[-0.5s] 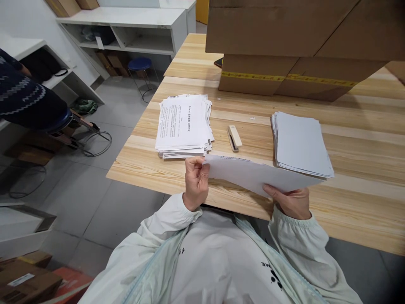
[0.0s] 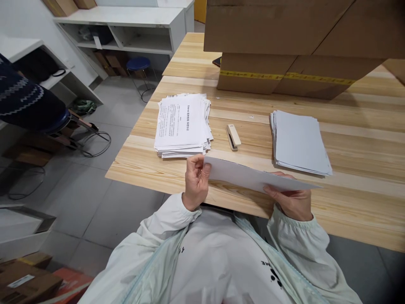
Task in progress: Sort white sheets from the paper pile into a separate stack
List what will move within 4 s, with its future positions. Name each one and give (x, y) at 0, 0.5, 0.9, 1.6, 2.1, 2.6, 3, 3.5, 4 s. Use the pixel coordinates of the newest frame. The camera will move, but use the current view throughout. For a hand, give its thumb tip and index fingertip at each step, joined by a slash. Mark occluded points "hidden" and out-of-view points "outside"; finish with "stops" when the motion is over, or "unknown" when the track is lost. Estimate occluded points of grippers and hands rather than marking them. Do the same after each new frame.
white sheets with blank back: (254, 177) (258, 182) (262, 187) (259, 184) (260, 184) (261, 183) (260, 179) (252, 176) (249, 178)
left hand: (210, 165)/(205, 160) (221, 146)/(218, 136) (246, 172)/(241, 161) (237, 176)/(243, 170) (238, 176)/(244, 168) (236, 173)/(236, 157) (236, 167)/(236, 153) (235, 163)/(234, 151) (235, 162)/(233, 149)

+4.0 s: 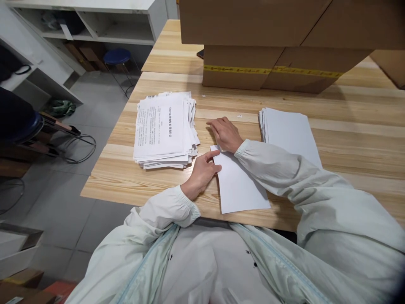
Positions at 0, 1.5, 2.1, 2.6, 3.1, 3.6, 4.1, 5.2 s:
white sheets with blank back: (239, 182) (289, 141) stops
printed sheets with bold title: (163, 126) (163, 126) (160, 127) (146, 123) (146, 123) (146, 122) stops
thick pile of printed papers: (166, 135) (166, 135) (161, 136) (137, 135) stops
left hand: (223, 169)/(221, 153) (174, 156)/(173, 147) (130, 124)/(145, 126) (153, 141)/(149, 129) (163, 154)/(162, 138) (158, 141)/(159, 143) (152, 132)/(158, 144) (159, 133)/(158, 137)
right hand: (212, 125)/(207, 123) (326, 134)/(332, 127) (186, 125)/(190, 117) (180, 145)/(183, 129) (173, 151)/(175, 134) (168, 142)/(170, 142) (169, 134)/(166, 135) (161, 138)/(167, 126)

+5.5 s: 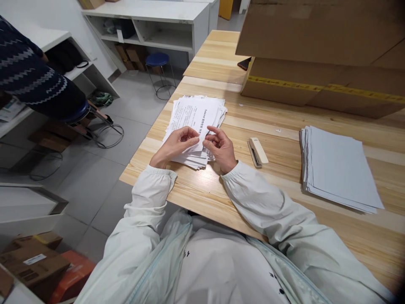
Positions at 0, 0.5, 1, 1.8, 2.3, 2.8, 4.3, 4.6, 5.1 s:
printed sheets with bold title: (193, 122) (193, 122) (193, 122) (193, 122) (178, 111) (189, 125) (295, 208) (369, 238) (317, 195)
left hand: (201, 139)/(198, 139) (200, 140)/(198, 138) (200, 148)/(198, 139) (200, 148)/(197, 140) (162, 122)/(162, 126) (191, 135)/(191, 142) (253, 175)/(252, 177) (269, 198)/(269, 192) (259, 178)/(246, 156)
right hand: (201, 141)/(207, 128) (200, 143)/(206, 128) (200, 144)/(205, 129) (201, 146)/(207, 126) (206, 143)/(207, 130) (199, 118)/(203, 127) (289, 191)/(295, 187) (324, 213)/(310, 202) (309, 192)/(295, 194)

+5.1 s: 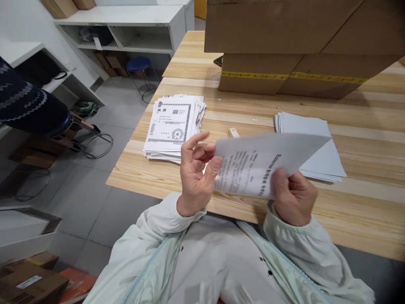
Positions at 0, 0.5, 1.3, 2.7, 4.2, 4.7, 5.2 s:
printed sheets with bold title: (263, 165) (259, 192) (247, 183) (239, 181) (233, 166) (348, 125) (308, 132)
left hand: (221, 159)/(209, 142) (244, 180)/(243, 172) (229, 173)/(234, 164) (222, 169)/(228, 162) (212, 169)/(215, 173) (235, 164)/(234, 157) (184, 153)/(182, 136)
right hand: (274, 169)/(267, 174) (267, 179)/(261, 186) (228, 137)/(229, 130) (224, 133)/(225, 127) (273, 166)/(263, 165) (359, 115)/(339, 121) (265, 152)/(261, 148)

